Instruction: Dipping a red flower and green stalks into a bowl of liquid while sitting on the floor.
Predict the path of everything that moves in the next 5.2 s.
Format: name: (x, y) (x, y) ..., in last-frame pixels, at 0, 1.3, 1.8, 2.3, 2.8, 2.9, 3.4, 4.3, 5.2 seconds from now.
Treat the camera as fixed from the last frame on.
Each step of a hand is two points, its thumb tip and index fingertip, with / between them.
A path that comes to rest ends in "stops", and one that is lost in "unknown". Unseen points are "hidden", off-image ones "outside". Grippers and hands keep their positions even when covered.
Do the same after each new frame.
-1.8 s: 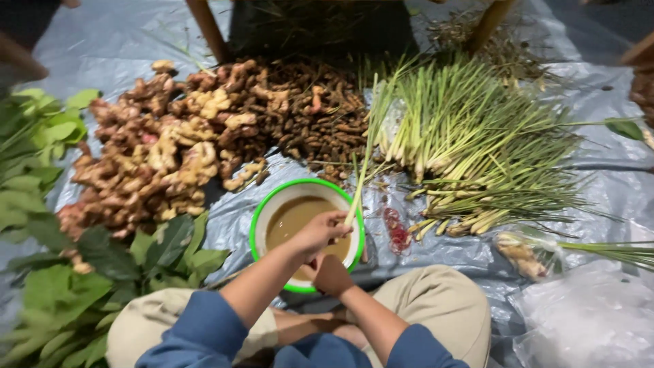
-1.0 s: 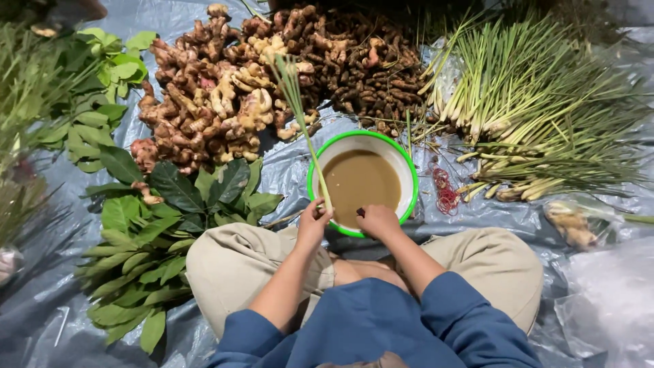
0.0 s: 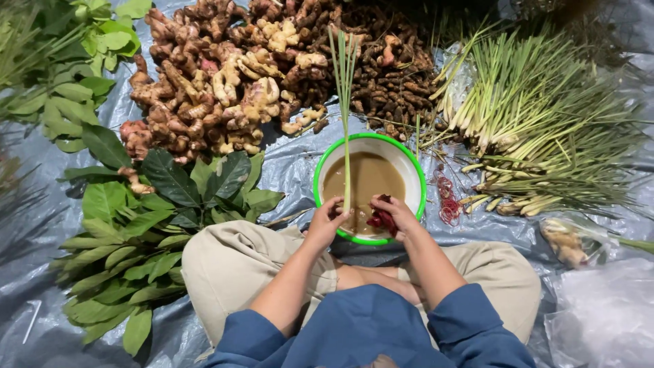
single lemongrass stalk: (345, 125) (349, 125) (351, 125) (352, 130) (357, 135) (358, 138) (321, 130) (321, 137) (387, 134)
dark red flower-like cloth: (382, 217) (381, 227) (380, 227) (389, 216) (398, 215) (393, 222) (365, 222) (371, 224) (376, 223)
left hand: (350, 214)/(347, 197) (350, 215)/(348, 198) (351, 215)/(348, 198) (352, 217)/(350, 199) (353, 222)/(357, 208) (352, 225)/(358, 215) (354, 221)/(340, 214) (360, 232)/(344, 214) (355, 220)/(361, 232)
right hand: (369, 202)/(371, 198) (388, 190)/(389, 208) (389, 194)/(393, 209) (388, 204)/(385, 194) (396, 211)/(394, 201) (392, 218)/(394, 207) (370, 225)/(374, 215) (383, 214)/(378, 213) (385, 218)/(381, 210)

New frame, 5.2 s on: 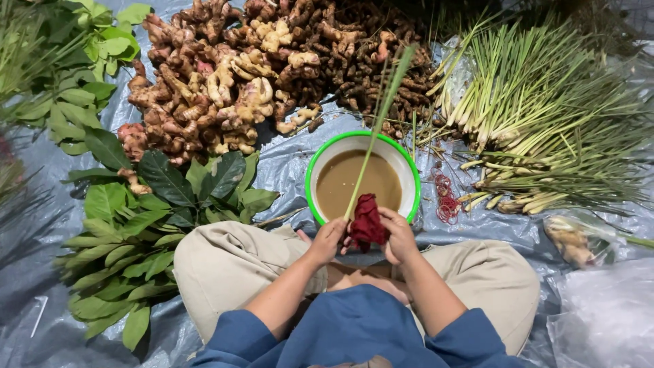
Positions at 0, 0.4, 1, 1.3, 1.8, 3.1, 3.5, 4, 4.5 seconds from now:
single lemongrass stalk: (376, 133) (383, 141) (382, 151) (387, 158) (405, 166) (398, 175) (388, 165) (400, 175) (403, 185)
dark red flower-like cloth: (366, 223) (365, 231) (360, 238) (355, 241) (361, 233) (371, 224) (358, 233) (372, 226) (382, 220)
left hand: (344, 220)/(352, 232) (346, 225)/(352, 241) (350, 231)/(353, 255) (352, 224)/(352, 249) (362, 228)/(364, 246) (360, 231)/(363, 244) (353, 230)/(357, 243) (365, 234)/(367, 248) (369, 237)/(373, 252)
right hand: (375, 218)/(372, 209) (368, 219)/(368, 210) (360, 226)/(357, 221) (353, 231)/(348, 230) (369, 218)/(362, 224) (383, 204)/(376, 214) (360, 221)/(353, 222) (376, 210)/(371, 218) (390, 202)/(384, 209)

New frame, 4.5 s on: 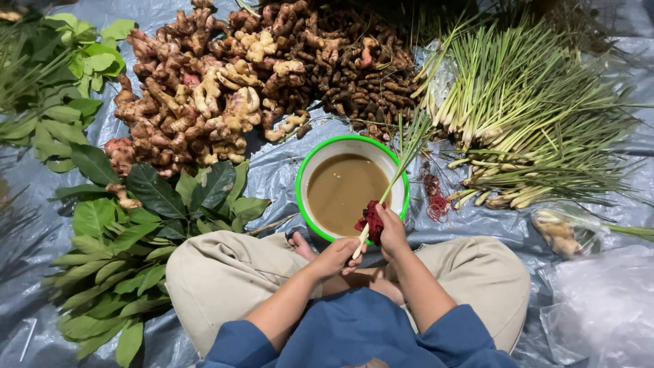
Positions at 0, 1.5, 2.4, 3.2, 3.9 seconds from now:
single lemongrass stalk: (390, 186) (387, 182) (382, 175) (401, 198) (372, 173)
dark red flower-like cloth: (372, 222) (366, 226) (359, 234) (391, 215) (353, 235)
left hand: (359, 240)/(363, 255) (354, 242)/(363, 254) (355, 239)/(359, 250) (368, 259)/(370, 272) (348, 234)/(354, 246)
right hand: (379, 204)/(374, 211) (377, 209)/(372, 218) (362, 218)/(359, 226) (401, 198)/(397, 202) (356, 220)/(352, 229)

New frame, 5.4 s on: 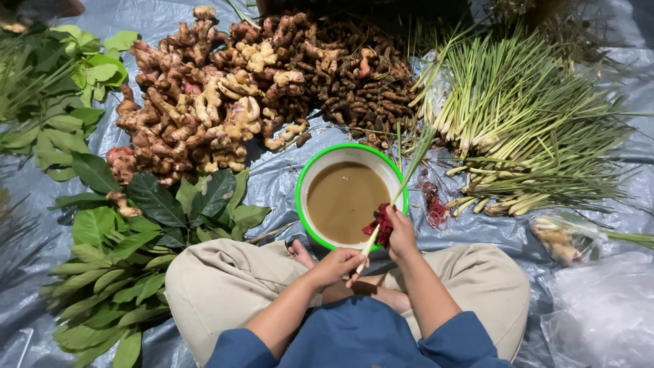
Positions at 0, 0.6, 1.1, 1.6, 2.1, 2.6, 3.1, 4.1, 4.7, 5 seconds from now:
single lemongrass stalk: (394, 199) (386, 193) (375, 199) (382, 204) (385, 211) (383, 208) (384, 208) (378, 210) stops
dark red flower-like cloth: (381, 225) (363, 233) (357, 241) (369, 232) (381, 226) (379, 225) (384, 223) (374, 229) (377, 230) (381, 228)
left hand: (365, 255)/(360, 271) (353, 244)/(360, 250) (354, 241)/(360, 249) (358, 246)/(362, 257) (362, 250)/(364, 262) (358, 250)/(361, 260) (359, 252)/(365, 260) (353, 246)/(360, 238) stops
right hand: (388, 206)/(382, 211) (367, 218)/(362, 225) (359, 226)/(355, 235) (372, 216)/(367, 221) (385, 207)/(380, 214) (384, 209)/(378, 212) (392, 208)/(388, 208) (375, 215)/(375, 212) stops

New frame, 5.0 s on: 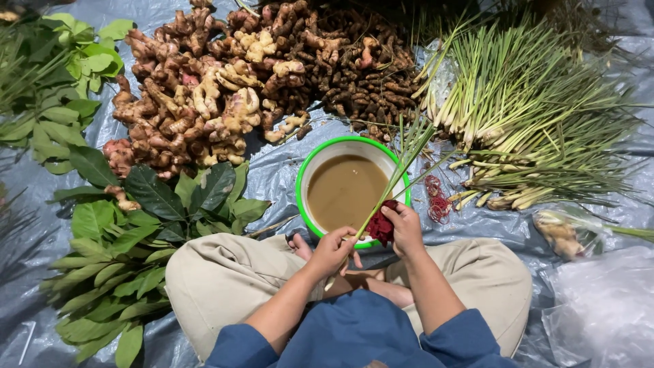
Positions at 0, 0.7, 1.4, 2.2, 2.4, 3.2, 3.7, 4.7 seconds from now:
single lemongrass stalk: (378, 206) (381, 209) (385, 213) (384, 215) (384, 217) (378, 222) (373, 226) (366, 209)
dark red flower-like cloth: (382, 223) (387, 221) (400, 216) (412, 211) (419, 209) (427, 207) (434, 207) (452, 203)
left hand: (356, 239)/(361, 235) (356, 241)/(365, 232) (359, 244)/(371, 232) (354, 245)/(369, 236) (353, 247)/(368, 238) (343, 248)/(360, 244) (340, 250)/(357, 247) (336, 238)/(349, 231)
right hand: (380, 207)/(382, 207) (387, 205)/(388, 202) (405, 202)/(405, 201) (417, 196)/(420, 200) (424, 193)/(427, 197) (437, 193)/(438, 197) (444, 192)/(444, 194) (474, 188)/(469, 193)

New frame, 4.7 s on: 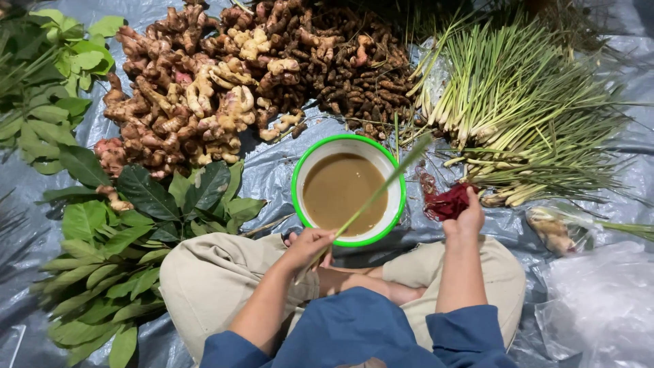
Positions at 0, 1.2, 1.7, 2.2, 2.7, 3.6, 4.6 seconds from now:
single lemongrass stalk: (363, 209) (362, 209) (367, 210) (377, 213) (371, 217) (353, 228) (359, 235)
dark red flower-like cloth: (448, 202) (351, 238) (359, 229) (375, 218) (373, 219) (356, 233) (382, 215)
left hand: (333, 238)/(346, 231) (347, 237)/(346, 232) (350, 239)/(351, 232) (354, 245)/(354, 238) (351, 245)/(354, 242) (347, 235)/(352, 241) (355, 240)/(354, 252)
right hand: (469, 188)/(465, 192) (350, 224)/(345, 223) (362, 213)/(356, 215) (381, 201)/(377, 204) (378, 202)/(375, 205) (358, 216)/(354, 220) (390, 198)/(385, 200)

